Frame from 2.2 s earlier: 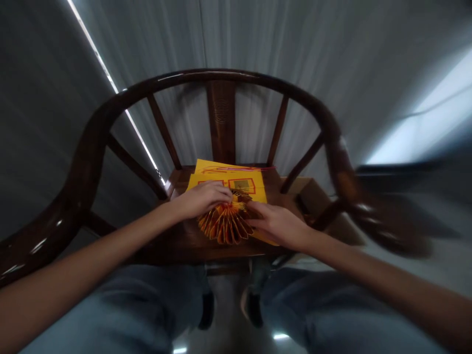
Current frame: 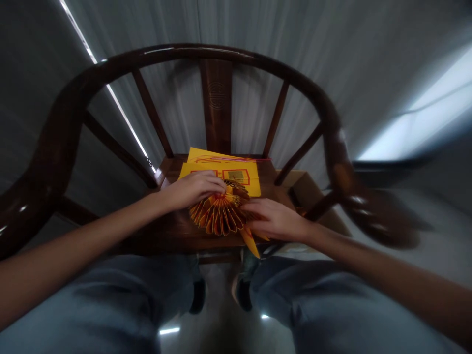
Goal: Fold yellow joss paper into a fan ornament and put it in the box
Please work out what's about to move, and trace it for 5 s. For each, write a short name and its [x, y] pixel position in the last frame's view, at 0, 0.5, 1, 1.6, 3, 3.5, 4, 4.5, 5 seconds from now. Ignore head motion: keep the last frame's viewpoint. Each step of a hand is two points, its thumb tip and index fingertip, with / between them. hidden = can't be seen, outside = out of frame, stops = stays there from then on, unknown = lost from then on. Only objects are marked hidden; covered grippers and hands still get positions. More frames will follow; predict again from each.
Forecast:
pleated yellow joss paper fan ornament: [219, 207] [219, 208] [221, 205] [220, 203] [219, 195] [216, 198] [213, 202] stops
left hand: [218, 191]/[230, 195] [219, 192]/[229, 196] [218, 192]/[228, 196] [217, 193]/[225, 194] [209, 185]/[219, 186] [211, 184]/[217, 191] [213, 186]/[220, 191] stops
right hand: [253, 227]/[248, 225] [256, 228]/[253, 227] [262, 223]/[254, 219] [257, 210]/[257, 213] [258, 188]/[256, 192] [248, 203]/[248, 203] [242, 210]/[238, 214] [231, 215]/[231, 219] [233, 227]/[232, 228]

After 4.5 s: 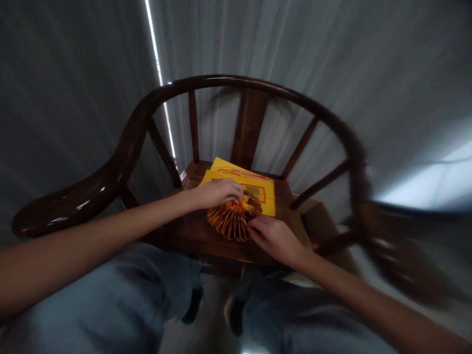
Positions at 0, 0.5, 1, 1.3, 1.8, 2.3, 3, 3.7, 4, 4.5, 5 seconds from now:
right hand: [250, 228]/[249, 232] [251, 240]/[249, 241] [252, 225]/[249, 229] [258, 219]/[255, 223] [257, 218]/[255, 222] [252, 216]/[247, 221] [249, 214]/[248, 218] [249, 213]/[248, 221] [249, 214]/[246, 220] [275, 226]/[259, 227] [261, 242]/[258, 242]

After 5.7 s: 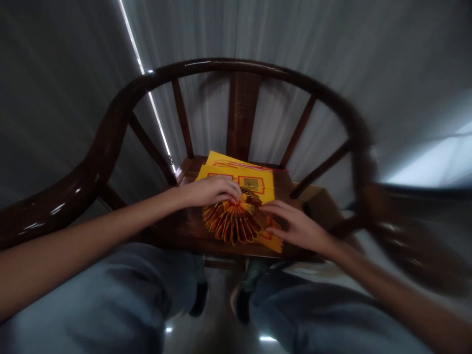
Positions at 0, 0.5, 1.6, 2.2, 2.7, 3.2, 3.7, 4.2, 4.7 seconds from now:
right hand: [269, 228]/[258, 209] [268, 228]/[254, 209] [268, 232]/[259, 215] [270, 227]/[258, 217] [267, 229]/[266, 228] [268, 226]/[266, 225] [271, 224]/[263, 226] [269, 212]/[268, 216] [266, 214]/[267, 216]

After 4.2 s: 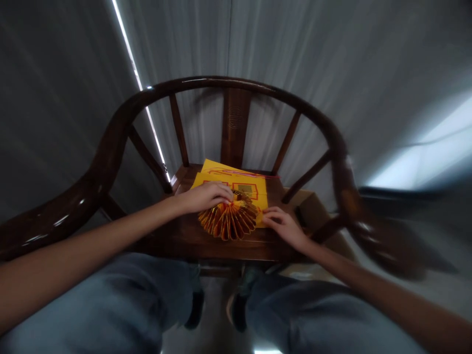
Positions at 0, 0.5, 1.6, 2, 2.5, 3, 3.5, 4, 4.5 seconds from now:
right hand: [263, 217]/[263, 221] [260, 219]/[262, 221] [250, 236]/[248, 237] [251, 222]/[249, 227] [243, 217]/[240, 224] [241, 212]/[239, 219] [237, 208]/[235, 213] [238, 210]/[235, 219] [239, 211]/[238, 220]

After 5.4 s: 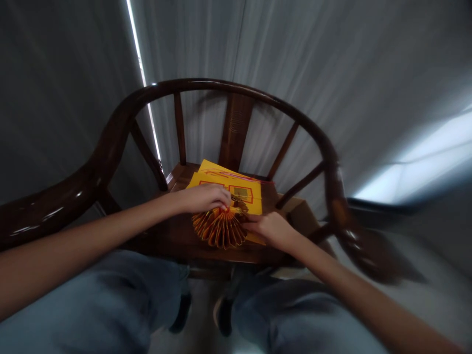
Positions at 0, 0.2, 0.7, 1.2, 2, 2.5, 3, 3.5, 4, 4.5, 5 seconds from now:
right hand: [253, 228]/[242, 228] [251, 227]/[246, 230] [253, 238]/[248, 242] [256, 235]/[248, 218] [257, 240]/[247, 230] [261, 243]/[254, 244] [256, 238]/[252, 242] [258, 226]/[260, 237] [256, 226]/[257, 230] [255, 235]/[247, 233] [248, 229]/[248, 230]

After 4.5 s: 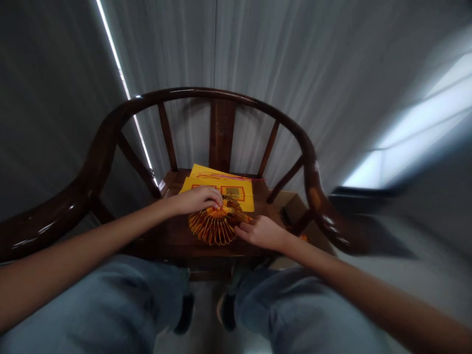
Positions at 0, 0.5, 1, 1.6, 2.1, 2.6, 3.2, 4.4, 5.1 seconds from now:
right hand: [244, 230]/[238, 229] [238, 225]/[239, 226] [238, 225]/[239, 229] [234, 219]/[233, 223] [232, 217]/[232, 221] [236, 220]/[230, 225] [246, 225]/[237, 226] [249, 228]/[238, 209] [249, 227]/[240, 220]

